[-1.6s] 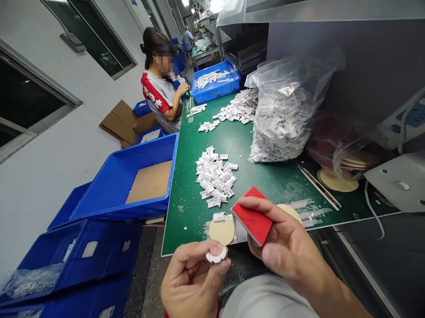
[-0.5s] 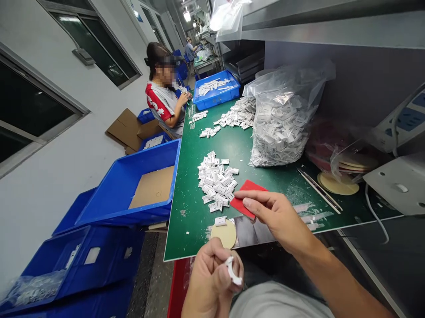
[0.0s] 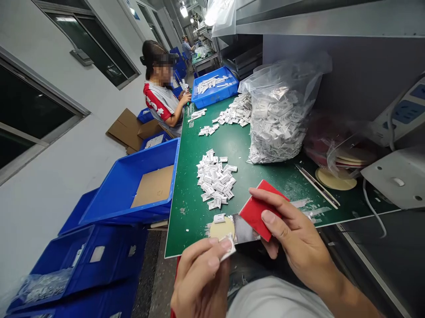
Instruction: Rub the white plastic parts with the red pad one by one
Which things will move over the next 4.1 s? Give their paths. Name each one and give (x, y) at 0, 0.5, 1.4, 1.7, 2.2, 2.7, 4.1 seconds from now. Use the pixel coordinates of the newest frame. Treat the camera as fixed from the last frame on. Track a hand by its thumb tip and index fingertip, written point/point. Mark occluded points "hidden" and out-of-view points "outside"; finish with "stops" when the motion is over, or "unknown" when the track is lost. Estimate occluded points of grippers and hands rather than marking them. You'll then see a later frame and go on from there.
red sanding pad: (263, 210) (259, 199) (327, 221) (326, 203) (280, 211) (244, 226) (224, 211)
small white plastic part: (224, 281) (219, 297) hidden hidden hidden hidden hidden
small white plastic part: hidden hidden hidden hidden (229, 196) (222, 232) (203, 262)
right hand: (263, 208)/(248, 197) (251, 220)/(234, 216) (331, 218)/(309, 195) (329, 204)/(318, 187) (287, 207)/(278, 201) (235, 205)/(231, 196) (224, 215)/(221, 204)

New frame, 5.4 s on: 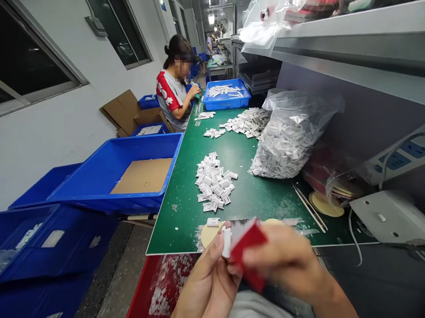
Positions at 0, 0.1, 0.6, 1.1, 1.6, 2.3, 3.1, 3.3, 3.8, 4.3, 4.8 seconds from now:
red sanding pad: (248, 254) (248, 219) (240, 221) (272, 233) (260, 202) (248, 192) (257, 204) (266, 214) (243, 216) (256, 200) (294, 246)
small white plastic part: (226, 242) (226, 242) (226, 242) (226, 238) (233, 252) (234, 253) (231, 273) (230, 264) (229, 265) (228, 268) (244, 257)
right hand: (251, 235)/(242, 223) (256, 234)/(247, 223) (249, 228)/(240, 218) (279, 226)/(267, 226) (244, 219)/(240, 208) (234, 216)/(229, 211) (245, 206)/(236, 194) (249, 221)/(244, 213) (233, 231)/(226, 222) (244, 219)/(236, 211) (292, 249)/(284, 245)

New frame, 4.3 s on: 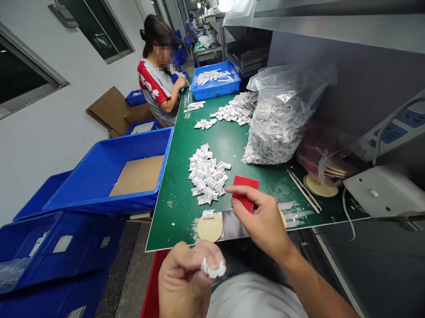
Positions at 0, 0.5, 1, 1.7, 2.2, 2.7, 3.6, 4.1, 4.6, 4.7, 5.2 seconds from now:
red sanding pad: (244, 194) (277, 243) (280, 222) (284, 213) (293, 216) (276, 209) (234, 192) (263, 192) (248, 208) (245, 211) (256, 192)
small white plastic part: (213, 269) (232, 254) (241, 261) (253, 54) hidden hidden hidden hidden hidden hidden hidden
small white plastic part: hidden hidden hidden hidden hidden (215, 207) (212, 226) (199, 241) (218, 231) (220, 235) (215, 239)
left hand: (212, 274)/(200, 270) (224, 272)/(231, 270) (230, 283)/(242, 272) (254, 64)/(252, 62) (237, 162)/(235, 156) (216, 199)/(219, 192) (215, 237)/(204, 230) (198, 231)/(180, 230) (210, 227)/(216, 223) (214, 233)/(222, 225) (211, 242)/(219, 236)
right hand: (233, 215)/(224, 207) (276, 246)/(266, 243) (258, 237)/(255, 226) (281, 209)/(272, 206) (289, 211)/(281, 206) unknown

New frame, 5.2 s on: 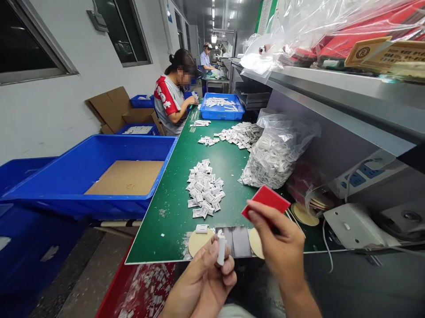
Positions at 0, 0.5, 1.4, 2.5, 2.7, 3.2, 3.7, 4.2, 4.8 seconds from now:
red sanding pad: (266, 207) (263, 207) (251, 204) (229, 239) (248, 215) outside (238, 249) (245, 216) (250, 230)
small white plastic part: (221, 247) (227, 260) (223, 267) (215, 263) (219, 270) (210, 255) (213, 255) (210, 262) (209, 258)
left hand: (221, 248)/(223, 246) (225, 259)/(214, 256) (222, 264)/(211, 263) (220, 270)/(208, 270) (217, 271)/(208, 271) (200, 273)/(207, 271) (206, 268)/(212, 267) (211, 262)/(201, 267) (207, 248)/(208, 238)
right hand: (245, 239)/(241, 227) (241, 228)/(239, 216) (239, 228)/(229, 219) (223, 237)/(214, 229) (235, 220)/(229, 212) (258, 301)/outside outside (240, 218)/(228, 209) (247, 235)/(232, 224)

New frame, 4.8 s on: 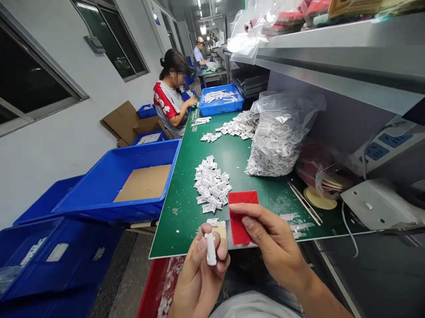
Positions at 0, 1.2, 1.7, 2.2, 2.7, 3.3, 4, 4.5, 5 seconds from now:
red sanding pad: (244, 217) (309, 215) (290, 218) (266, 213) (229, 255) (227, 224) (225, 221) (242, 197) (230, 247)
small white plastic part: hidden hidden hidden (218, 203) (219, 239) (216, 229) hidden hidden (220, 239)
left hand: (207, 238)/(209, 229) (259, 86)/(255, 88) (236, 176)/(232, 170) (219, 198)/(219, 196) (215, 231)/(221, 226) (212, 240)/(195, 222) unknown
right hand: (242, 223)/(225, 214) (308, 214)/(293, 209) (288, 218)/(278, 213) (272, 211)/(262, 207) (233, 225)/(223, 217) (230, 230)/(219, 216) (229, 217)/(221, 207) (237, 207)/(230, 199) (239, 241)/(228, 231)

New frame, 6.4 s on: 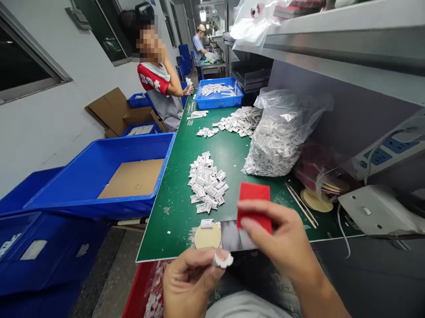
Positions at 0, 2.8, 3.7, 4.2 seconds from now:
red sanding pad: (254, 208) (239, 203) (236, 236) (234, 242)
small white plastic part: (223, 260) (200, 268) (192, 250) (210, 238)
left hand: (222, 258)/(211, 253) (207, 270)/(172, 293) (190, 254)/(188, 247) (205, 244)/(199, 232)
right hand: (236, 227)/(226, 216) (228, 209)/(220, 199) (226, 243)/(208, 213) (244, 235)/(225, 221)

